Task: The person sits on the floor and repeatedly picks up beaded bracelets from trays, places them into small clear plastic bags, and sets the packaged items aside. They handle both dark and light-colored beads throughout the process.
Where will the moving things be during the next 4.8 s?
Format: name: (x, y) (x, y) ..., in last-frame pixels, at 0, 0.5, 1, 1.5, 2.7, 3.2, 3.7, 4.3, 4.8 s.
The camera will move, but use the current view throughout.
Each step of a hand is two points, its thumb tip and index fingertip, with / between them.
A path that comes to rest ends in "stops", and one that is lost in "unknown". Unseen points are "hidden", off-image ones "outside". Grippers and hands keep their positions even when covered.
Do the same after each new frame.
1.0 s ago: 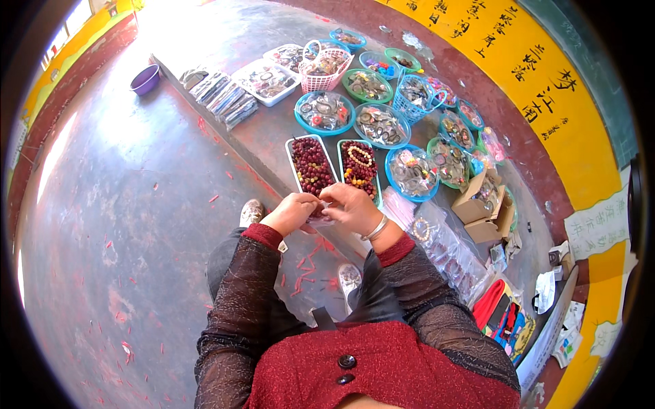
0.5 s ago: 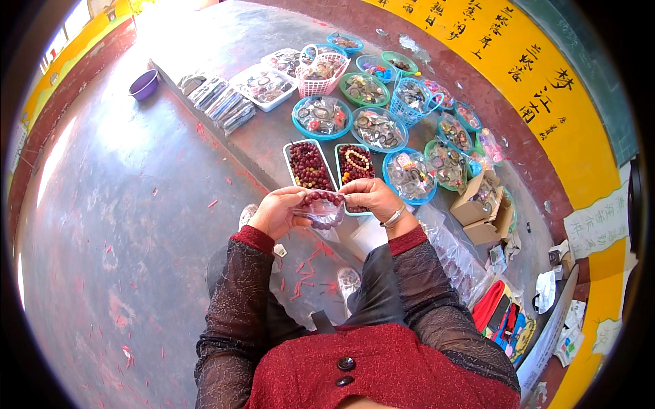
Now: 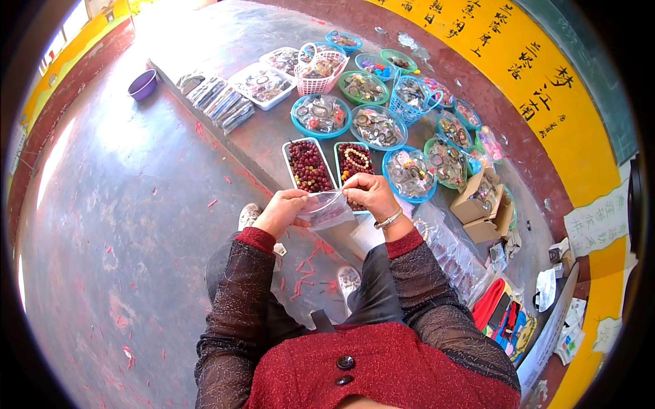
dark red beaded bracelet: (327, 213) (330, 208) (340, 214) (329, 193) (472, 235) (440, 256) stops
small clear zip bag: (325, 209) (323, 199) (339, 192) (318, 166) (482, 221) (453, 245) stops
left hand: (307, 197)/(315, 198) (291, 175)/(306, 177) (330, 216)/(333, 204) (310, 192)/(319, 182) (303, 189)/(311, 189) (310, 192)/(316, 194) stops
right hand: (346, 192)/(344, 191) (352, 178)/(349, 176) (377, 162)/(375, 160) (369, 158)/(356, 160) (475, 234)/(472, 232) (448, 257)/(445, 258) (445, 258)/(441, 259) (441, 266)/(439, 267) (428, 261)/(425, 260)

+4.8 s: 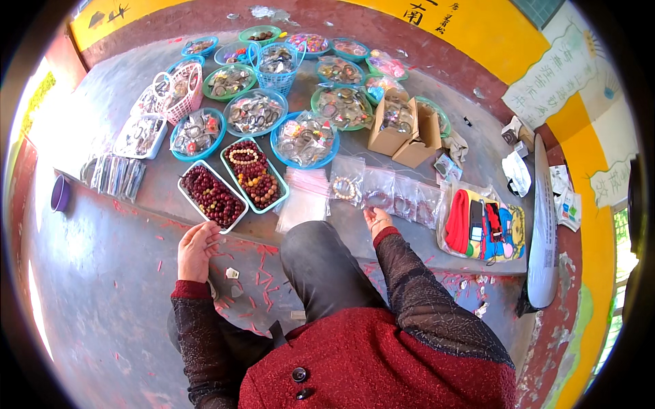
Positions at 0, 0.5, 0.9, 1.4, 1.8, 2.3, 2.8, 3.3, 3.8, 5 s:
small clear zip bag: (304, 201) (304, 201) (304, 201) (304, 201) (304, 201) (304, 201) (309, 202) (306, 198) (222, 208) (234, 233)
left hand: (204, 226)/(212, 224) (206, 228)/(213, 225) (207, 225)/(214, 223) (173, 226)/(180, 227) (172, 226)/(176, 222) (179, 224)/(184, 220) (185, 222)/(191, 217) (189, 222)/(196, 219) (192, 218)/(190, 208) (224, 237)/(225, 231)
right hand: (375, 208)/(372, 209) (385, 210)/(383, 211) (392, 210)/(391, 213) (326, 142)/(324, 148) (298, 179)/(301, 181) (328, 205)/(334, 208) (335, 198)/(337, 200) (327, 189)/(329, 189) (239, 184)/(238, 187) (239, 221)/(237, 220)

